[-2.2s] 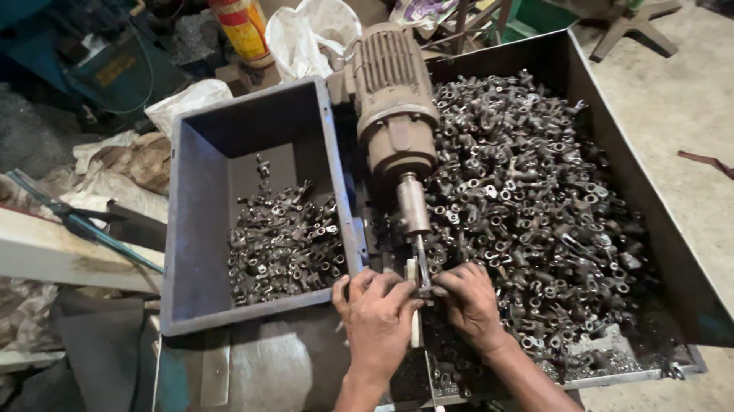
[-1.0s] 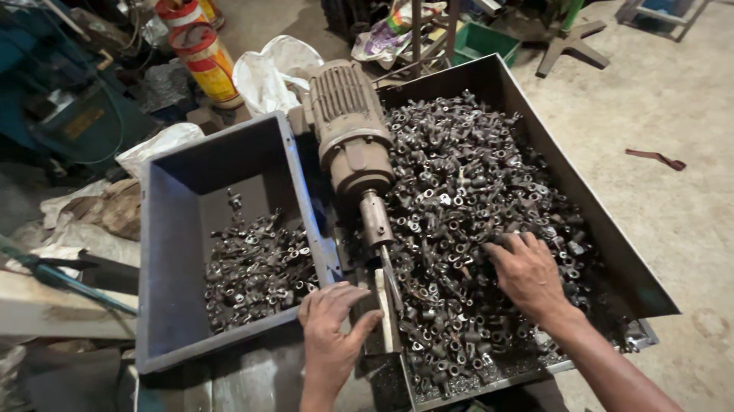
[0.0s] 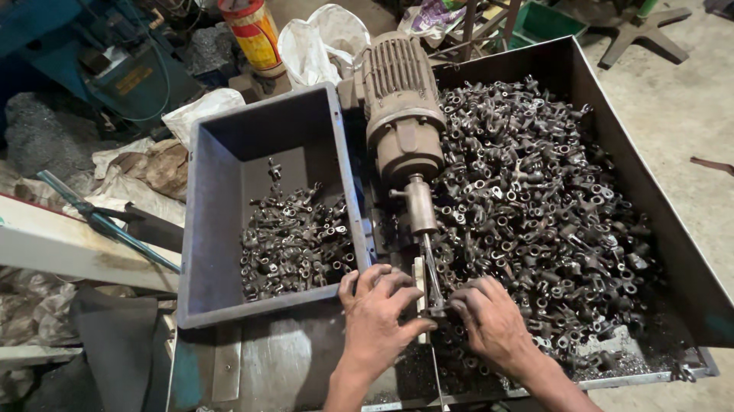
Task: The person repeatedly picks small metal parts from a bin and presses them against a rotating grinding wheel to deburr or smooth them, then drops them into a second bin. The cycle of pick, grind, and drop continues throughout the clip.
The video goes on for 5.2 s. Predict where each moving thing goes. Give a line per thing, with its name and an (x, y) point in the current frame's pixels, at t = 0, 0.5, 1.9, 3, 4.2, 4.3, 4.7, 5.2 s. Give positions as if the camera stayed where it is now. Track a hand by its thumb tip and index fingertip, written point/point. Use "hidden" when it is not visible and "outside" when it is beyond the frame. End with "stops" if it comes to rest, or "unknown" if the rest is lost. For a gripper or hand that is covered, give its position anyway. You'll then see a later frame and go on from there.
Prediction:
small metal rocker arm: (437, 310) (430, 306) (422, 291) hidden hidden hidden hidden hidden
small metal rocker arm: hidden hidden hidden (560, 272) (426, 285) (425, 294) (331, 267) hidden
left hand: (433, 328)/(418, 294) (426, 321)/(412, 292) (414, 302)/(407, 284) (425, 309)/(413, 291) (418, 291)/(419, 285) (417, 300)/(420, 295) (327, 286)/(344, 278) (424, 308)/(413, 289)
right hand: (454, 304)/(457, 298) (446, 301)/(447, 293) (431, 282)/(439, 287) (559, 280)/(564, 263) (437, 278)/(433, 278) (436, 286)/(435, 288) (549, 260)/(566, 242) (563, 272)/(560, 270)

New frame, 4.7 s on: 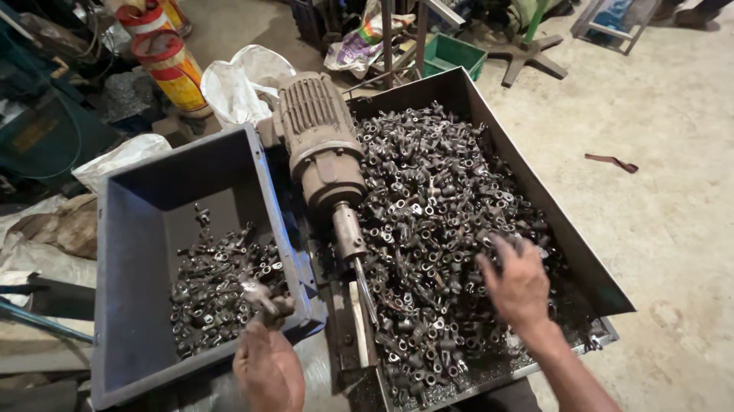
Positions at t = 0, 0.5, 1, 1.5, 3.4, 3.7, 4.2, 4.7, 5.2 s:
small metal rocker arm: hidden (478, 265) (384, 325) (377, 310) hidden hidden hidden hidden hidden
small metal rocker arm: hidden hidden hidden hidden hidden hidden hidden (401, 307) (375, 308)
left hand: (263, 323)/(282, 311) (368, 327)/(355, 309) (376, 339)/(366, 321) (369, 322)/(366, 315) unknown
right hand: (478, 258)/(489, 239) (492, 267)/(490, 265) (408, 329)/(397, 314) (393, 313)/(390, 288) unknown

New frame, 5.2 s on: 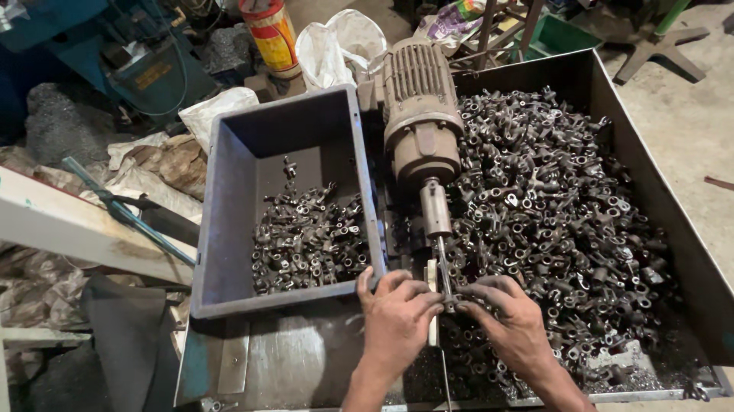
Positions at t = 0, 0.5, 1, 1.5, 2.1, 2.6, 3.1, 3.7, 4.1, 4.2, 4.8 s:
small metal rocker arm: hidden hidden hidden hidden (537, 295) (457, 321) (450, 304) (446, 292) (441, 306) (436, 322) hidden
left hand: (439, 308)/(439, 299) (435, 300)/(437, 291) (434, 296)/(435, 287) (438, 303)/(435, 288) (388, 285)/(393, 273) (446, 323)/(432, 303) (438, 310)/(438, 303) (430, 300)/(432, 288) (426, 313)/(430, 305) (421, 322)/(422, 316) (442, 324)/(430, 292)
right hand: (465, 307)/(465, 288) (466, 300)/(466, 279) (464, 293)/(463, 275) (460, 291)/(461, 274) (534, 301)/(543, 284) (479, 332)/(471, 316) (467, 311)/(464, 292) (467, 297)/(464, 271) (457, 304)/(459, 281) (464, 295)/(468, 276) (492, 306)/(490, 290)

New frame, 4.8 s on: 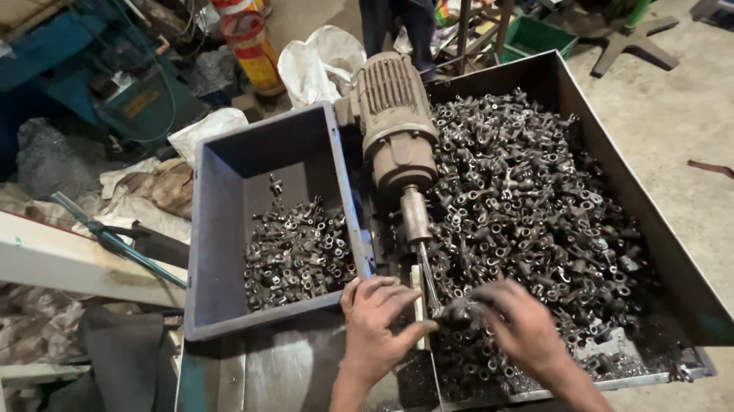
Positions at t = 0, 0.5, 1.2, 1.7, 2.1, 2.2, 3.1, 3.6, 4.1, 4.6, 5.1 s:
small metal rocker arm: (455, 312) (431, 302) (434, 300) (432, 294) (429, 299) (430, 310) hidden hidden hidden hidden hidden
small metal rocker arm: hidden hidden hidden hidden hidden hidden (455, 323) (437, 317) (439, 310) (435, 306) (430, 301)
left hand: (429, 325)/(416, 295) (422, 306)/(420, 294) (424, 301)/(421, 286) (419, 299)/(419, 293) (418, 304)/(418, 297) (419, 317)/(419, 311) (436, 335)/(424, 305) (425, 325)/(423, 310) (422, 312)/(416, 291) stops
right hand: (478, 304)/(475, 288) (444, 305)/(444, 285) (437, 294)/(441, 279) (440, 288)/(440, 275) (439, 297)/(438, 285) (442, 310)/(441, 299) (480, 326)/(473, 309) (460, 329)/(451, 310) (459, 315)/(458, 293) (451, 311)/(451, 287) (444, 308)/(448, 286)

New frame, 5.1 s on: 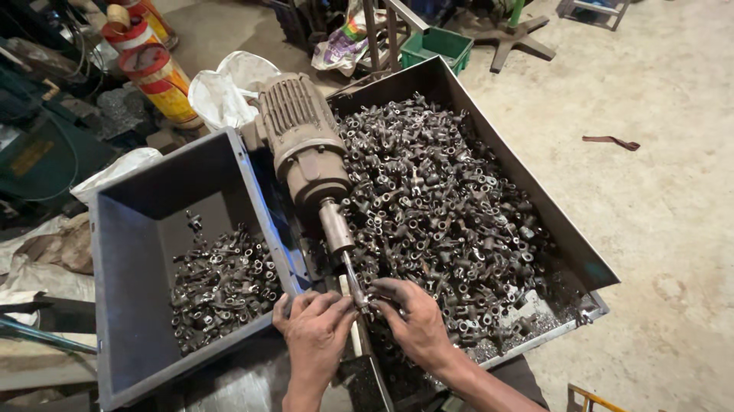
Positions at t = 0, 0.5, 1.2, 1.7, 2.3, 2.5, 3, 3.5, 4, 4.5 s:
small metal rocker arm: (364, 300) (372, 338) hidden hidden hidden hidden hidden hidden hidden hidden
small metal rocker arm: hidden hidden (415, 302) (368, 318) (364, 306) (365, 304) (372, 331) hidden hidden hidden
small metal rocker arm: hidden hidden hidden hidden hidden hidden hidden (405, 298) (375, 321) (359, 307)
left hand: (354, 313)/(349, 299) (353, 343)/(353, 335) (376, 340)/(341, 291) (366, 328)/(344, 300) (359, 318)/(344, 298) (358, 313)/(350, 301) (361, 337)/(356, 326) (335, 312)/(325, 301) (369, 337)/(347, 310) (352, 319)/(350, 309)
right hand: (377, 304)/(378, 282) (387, 337)/(386, 306) (429, 301)/(423, 293) (386, 313)/(380, 300) (372, 295)/(374, 307) (373, 282)/(369, 309) (387, 312)/(385, 348) (404, 307)/(406, 289) (393, 317)/(386, 311) (368, 298)/(371, 309)

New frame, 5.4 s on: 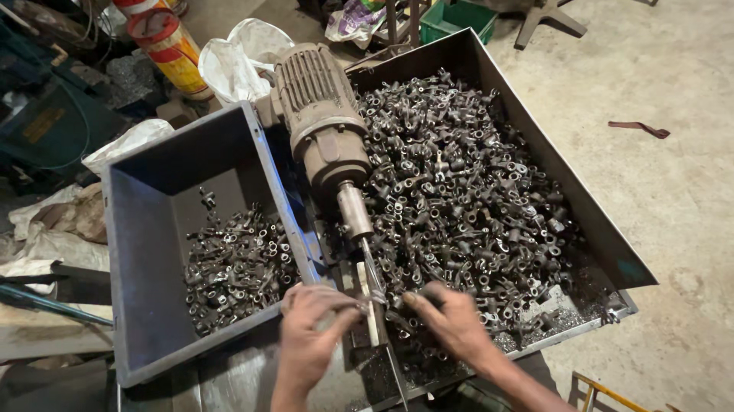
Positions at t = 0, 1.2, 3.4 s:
left hand: (349, 310)/(350, 304) (384, 312)/(360, 282) (353, 291)/(357, 276)
right hand: (416, 294)/(418, 307) (460, 252)/(465, 248) (369, 271)/(360, 273)

